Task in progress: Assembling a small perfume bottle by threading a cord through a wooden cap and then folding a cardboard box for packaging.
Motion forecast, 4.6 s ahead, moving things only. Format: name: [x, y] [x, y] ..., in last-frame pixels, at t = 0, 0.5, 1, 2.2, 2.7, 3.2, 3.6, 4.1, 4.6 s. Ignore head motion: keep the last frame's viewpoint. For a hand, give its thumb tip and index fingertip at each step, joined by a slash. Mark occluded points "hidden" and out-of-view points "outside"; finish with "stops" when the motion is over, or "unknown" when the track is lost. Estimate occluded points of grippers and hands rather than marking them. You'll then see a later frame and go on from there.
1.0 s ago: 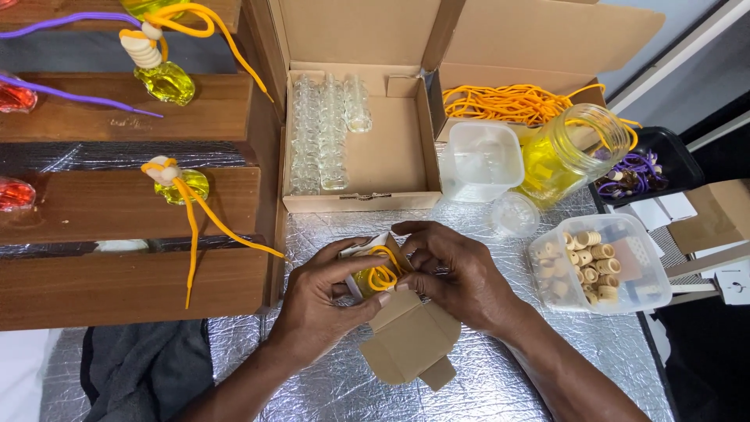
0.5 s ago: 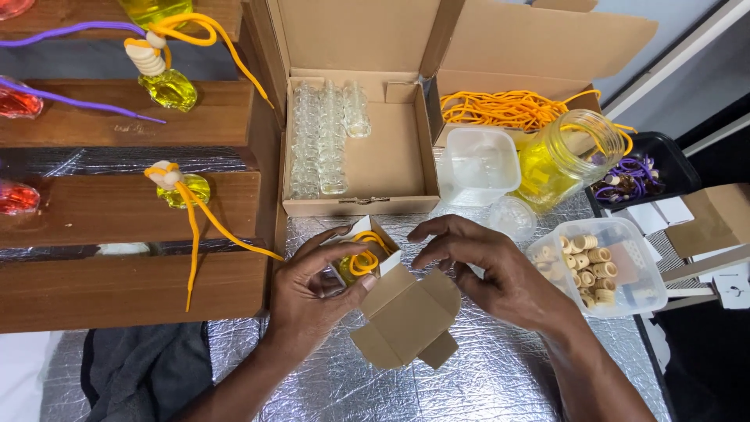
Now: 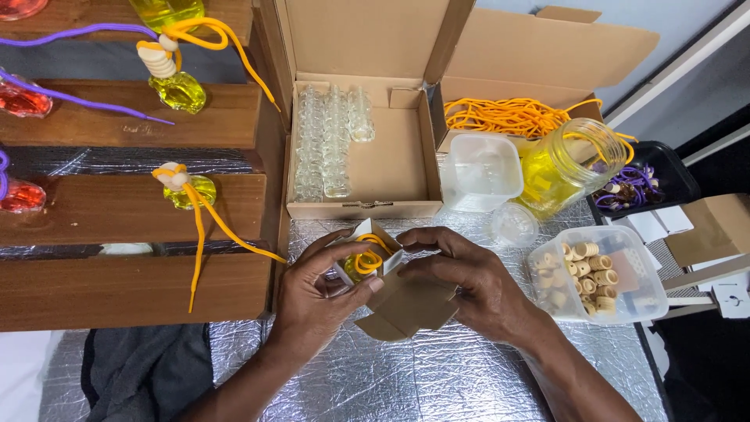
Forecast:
small white cardboard box: [387, 281] [393, 284] [388, 276] [405, 280] [407, 272] [402, 272] [398, 277] [403, 272] [392, 277]
yellow perfume bottle with orange cord: [364, 260] [386, 279] [375, 264] [399, 286] [394, 279] stops
left hand: [379, 284]/[371, 250] [356, 291]/[390, 266] [371, 285]/[378, 253] [382, 308]/[383, 238] [379, 301]/[374, 235] [378, 298]/[373, 235] [386, 311]/[377, 241] [379, 294]/[375, 235] [389, 314]/[379, 241]
right hand: [416, 291]/[400, 275] [407, 298]/[413, 273] [401, 281]/[410, 221] [407, 322]/[409, 214] [410, 315]/[417, 216] [412, 316]/[416, 218] [405, 316]/[405, 214] [414, 309]/[419, 206] [402, 311]/[398, 214]

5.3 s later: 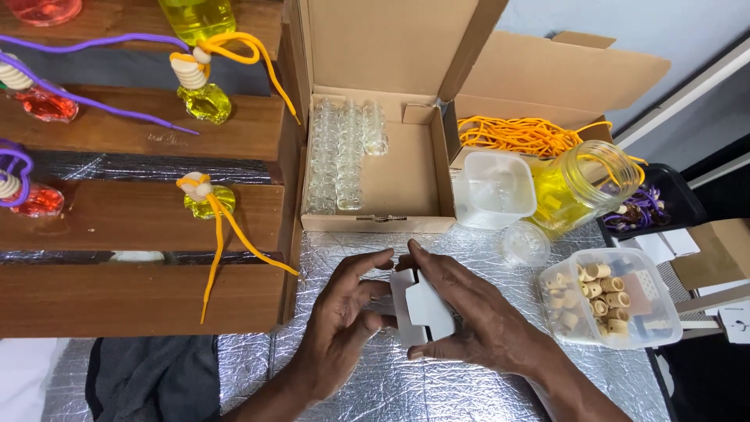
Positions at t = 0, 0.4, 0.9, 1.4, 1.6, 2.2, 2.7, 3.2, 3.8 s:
small white cardboard box: [421, 307] [415, 327] [411, 308] [415, 306] [415, 306] [400, 300] [411, 293] [403, 290] [400, 308]
left hand: [374, 316]/[391, 255] [396, 311]/[416, 278] [397, 312]/[401, 257] [397, 312]/[403, 255] [399, 313]/[404, 256] [392, 308]/[395, 252] [386, 302]/[392, 243] [386, 288]/[395, 258] [379, 282]/[397, 266]
right hand: [411, 360]/[416, 245] [422, 380]/[399, 277] [416, 326]/[400, 268] [416, 321]/[405, 262] [418, 319]/[404, 262] [393, 354]/[396, 262] [397, 335]/[395, 268] [398, 333]/[413, 254] [398, 347]/[390, 317]

